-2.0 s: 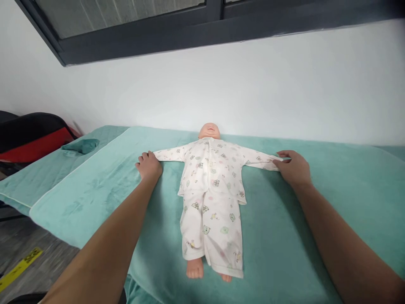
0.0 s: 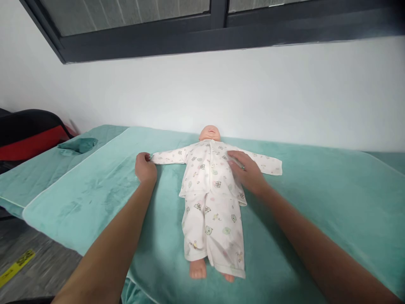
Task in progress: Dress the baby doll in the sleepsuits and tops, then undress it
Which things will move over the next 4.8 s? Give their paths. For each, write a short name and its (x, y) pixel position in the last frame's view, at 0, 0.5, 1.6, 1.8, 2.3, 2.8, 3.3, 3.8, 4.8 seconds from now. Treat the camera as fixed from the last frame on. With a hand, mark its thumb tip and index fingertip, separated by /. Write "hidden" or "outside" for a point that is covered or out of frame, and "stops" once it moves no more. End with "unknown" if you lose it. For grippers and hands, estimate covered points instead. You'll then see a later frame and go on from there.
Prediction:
white printed pajama pants: (213, 231) (213, 231) (213, 231) (213, 231) (213, 231) (211, 224) (209, 219) (206, 225) (206, 226)
left hand: (148, 164)/(150, 157) (150, 163)/(151, 158) (150, 165)/(154, 160) (149, 165)/(152, 161) (168, 233)/(173, 228) (195, 268)/(195, 247) (188, 263)/(188, 242) (173, 267)/(181, 248) (214, 274)/(217, 271)
right hand: (230, 161)/(226, 154) (213, 150)/(210, 146) (213, 152)/(213, 143) (213, 162)/(213, 148) (226, 271)/(221, 243) (217, 267)/(207, 256) (203, 251)/(198, 254) (198, 280)/(191, 280) (234, 297)/(230, 300)

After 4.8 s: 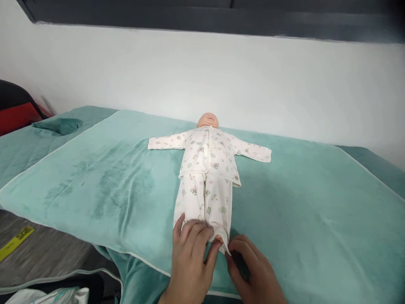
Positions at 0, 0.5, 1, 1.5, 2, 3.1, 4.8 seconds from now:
white printed pajama top: (208, 153) (208, 152) (212, 148) stops
left hand: (214, 239)/(217, 236) (181, 166)/(178, 161) (202, 152)/(196, 142) (202, 151)/(198, 143) (191, 150)/(190, 148) unknown
right hand: (231, 256)/(227, 258) (236, 152)/(237, 156) (231, 152)/(230, 153) (234, 153)/(232, 154) (263, 161)/(261, 159) unknown

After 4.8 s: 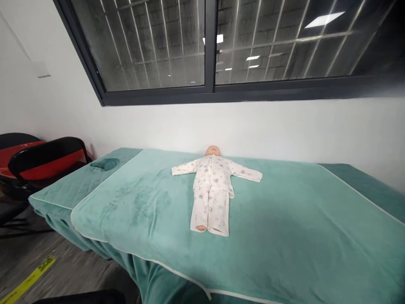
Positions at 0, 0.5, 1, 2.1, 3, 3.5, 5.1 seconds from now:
white sleepsuit with teal prints: hidden (247, 193) (266, 207) (241, 174) stops

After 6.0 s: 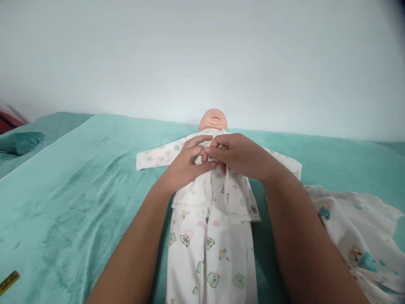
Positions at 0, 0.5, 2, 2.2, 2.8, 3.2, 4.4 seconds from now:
baby doll: (213, 182) (213, 182) (206, 173) (208, 170) (218, 164) (221, 163) (215, 171)
white printed pajama top: (215, 181) (213, 180) (168, 168) (168, 167) (172, 172) (177, 174) (265, 187)
left hand: (214, 163)/(207, 167) (204, 156)/(203, 160) (169, 145)/(172, 141) (169, 146)/(172, 142) (162, 149)/(171, 140) (164, 156)/(171, 153) (178, 152)/(186, 133)
right hand: (209, 152)/(213, 163) (217, 147)/(221, 147) (180, 147)/(182, 144) (181, 154)/(185, 151) (197, 141)/(199, 138) (201, 136)/(203, 132) (255, 152)/(252, 147)

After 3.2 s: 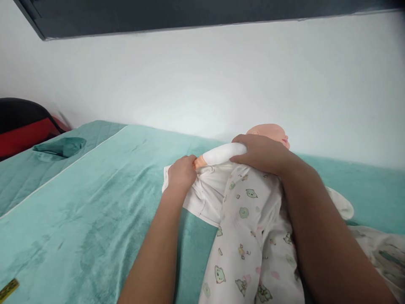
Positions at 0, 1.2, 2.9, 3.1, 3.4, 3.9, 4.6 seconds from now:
baby doll: (256, 186) (246, 192) (224, 179) (228, 181) stops
white printed pajama top: (205, 190) (297, 212) (292, 206) (284, 213) stops
white printed pajama pants: (252, 245) (252, 245) (252, 245) (252, 245) (237, 253) (241, 271) (234, 286)
left hand: (192, 170)/(198, 167) (209, 169)/(217, 151) (268, 159)/(270, 154) (273, 169)/(273, 167) (240, 159)/(231, 154) (244, 167)/(231, 182) (215, 220)/(206, 223)
right hand: (233, 156)/(234, 150) (290, 177)/(284, 169) (324, 178)/(330, 169) (322, 168)/(318, 162) (260, 181)/(256, 167) (266, 183)/(270, 190) (264, 229)/(272, 237)

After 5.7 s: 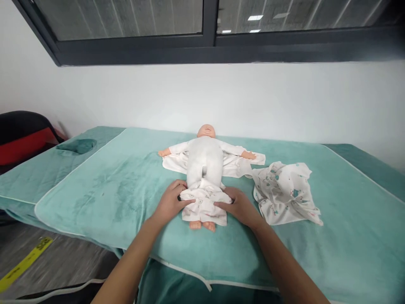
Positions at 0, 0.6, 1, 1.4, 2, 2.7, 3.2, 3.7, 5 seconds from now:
baby doll: (206, 158) (206, 158) (206, 158) (206, 158) (206, 158) (207, 160) (190, 148) (151, 146) (145, 152)
white printed pajama pants: (204, 204) (205, 205) (211, 216) (195, 266) (152, 194) (152, 194) (152, 194) (152, 194) hidden
left hand: (194, 199)/(189, 196) (200, 244)/(196, 191) (201, 231)/(205, 206) outside/(188, 262) (188, 181)/(188, 172) (200, 191)/(199, 189) (174, 162)/(178, 159) (132, 160)/(135, 163) unknown
right hand: (217, 203)/(224, 205) (209, 233)/(218, 199) (215, 227)/(220, 221) (219, 269)/(216, 244) (192, 150)/(194, 146) (204, 136)/(206, 141) (193, 122)/(193, 131) (164, 138)/(162, 130) outside

